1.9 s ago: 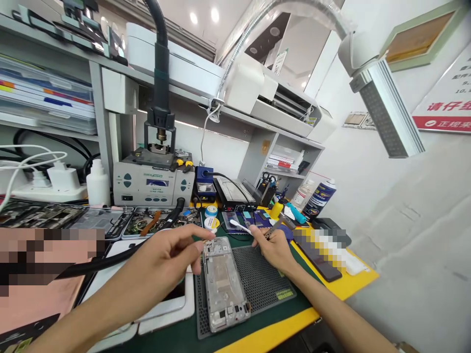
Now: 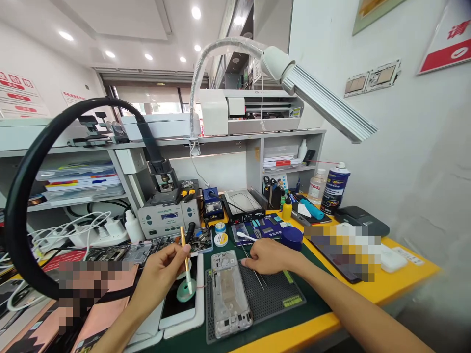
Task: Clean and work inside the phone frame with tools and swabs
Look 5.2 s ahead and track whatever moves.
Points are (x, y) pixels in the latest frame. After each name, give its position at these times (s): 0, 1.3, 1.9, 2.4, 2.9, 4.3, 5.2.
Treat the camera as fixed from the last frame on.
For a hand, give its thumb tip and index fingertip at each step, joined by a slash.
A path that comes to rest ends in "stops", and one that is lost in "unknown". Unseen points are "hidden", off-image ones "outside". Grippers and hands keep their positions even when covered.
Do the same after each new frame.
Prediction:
silver phone frame: (230, 292) (230, 292) (226, 282) (230, 287) (230, 277) (202, 233) (203, 233)
thin yellow-handled brush: (185, 258) (245, 238) (236, 245) stops
metal tweezers: (255, 272) (242, 266) stops
left hand: (191, 246)/(183, 269) (172, 222)/(173, 221) (200, 240)/(194, 253) (213, 256)/(207, 262) (212, 256)/(206, 263) (197, 234)/(205, 231) (204, 243)/(212, 239)
right hand: (243, 261)/(242, 256) (248, 244)/(249, 238) (219, 298)/(230, 267) (216, 321)/(230, 268) (234, 309)/(237, 262) (211, 235)/(210, 237) (211, 236)/(213, 234)

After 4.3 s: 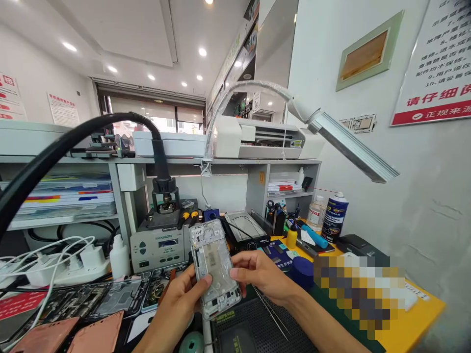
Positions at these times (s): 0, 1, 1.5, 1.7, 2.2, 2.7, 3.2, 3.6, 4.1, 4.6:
silver phone frame: (214, 267) (217, 268) (195, 292) (180, 275) (184, 271) (184, 272) (180, 273) (175, 272) (172, 272) (164, 272)
white and black toothbrush: (278, 284) (278, 284) (278, 284) (278, 284) (267, 281) (204, 311) (203, 311) (205, 310) (204, 309) (195, 319)
left hand: (218, 271)/(218, 263) (229, 283)/(228, 275) unknown
right hand: (227, 270)/(224, 272) (235, 273)/(231, 268) (217, 280)/(220, 298) (247, 258)/(247, 252) (267, 285)/(265, 273) (221, 304)/(231, 310) (216, 306)/(226, 315) (217, 300)/(224, 314) (215, 298)/(224, 312) (210, 312)/(218, 322)

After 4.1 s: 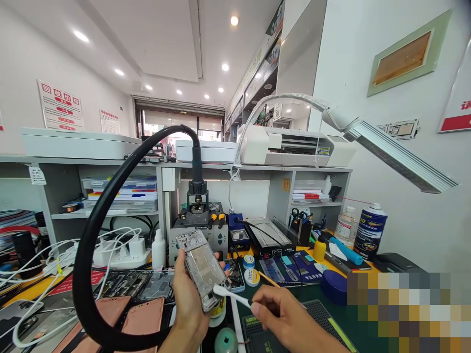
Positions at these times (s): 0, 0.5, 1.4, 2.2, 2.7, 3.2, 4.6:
silver phone frame: (203, 269) (199, 268) (209, 264) (202, 267) (215, 269) (218, 271) (219, 273)
white and black toothbrush: (246, 302) (239, 311) (251, 306) (245, 309) (248, 312) (249, 313) (250, 300)
left hand: (186, 250)/(207, 246) (184, 256)/(202, 246) (188, 253)/(208, 243) (186, 251)/(208, 246) (203, 245)/(220, 246) (209, 243)/(226, 248) (210, 244)/(231, 252)
right hand: (251, 297)/(257, 313) (246, 309)/(253, 321) (247, 309)/(253, 317) (247, 303)/(255, 316) (252, 306)/(260, 320) stops

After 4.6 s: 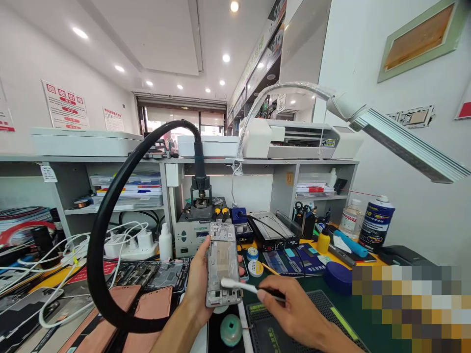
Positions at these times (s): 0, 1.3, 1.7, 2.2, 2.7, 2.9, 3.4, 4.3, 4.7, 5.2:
white and black toothbrush: (253, 289) (248, 300) (251, 282) (249, 289) (244, 302) (245, 301) (249, 289) (252, 295) (250, 291) (250, 291)
right hand: (258, 294)/(261, 308) (260, 303)/(261, 305) (258, 298)/(259, 303) (259, 302)/(262, 306) (257, 311)/(255, 310) (255, 309)/(254, 309) (256, 305)/(256, 307) (254, 298)/(261, 307) (254, 295)/(261, 306) (257, 295)/(265, 309)

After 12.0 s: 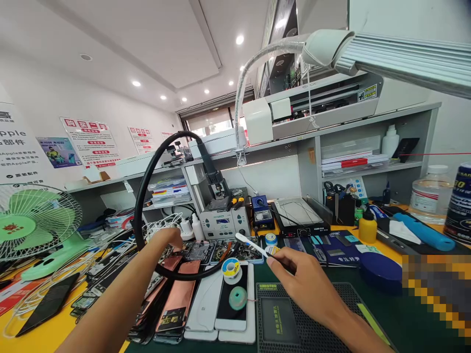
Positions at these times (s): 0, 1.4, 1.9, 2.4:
left hand: (183, 244)/(180, 240) (197, 250)/(198, 242) (201, 253)/(202, 244) (197, 251)/(200, 241)

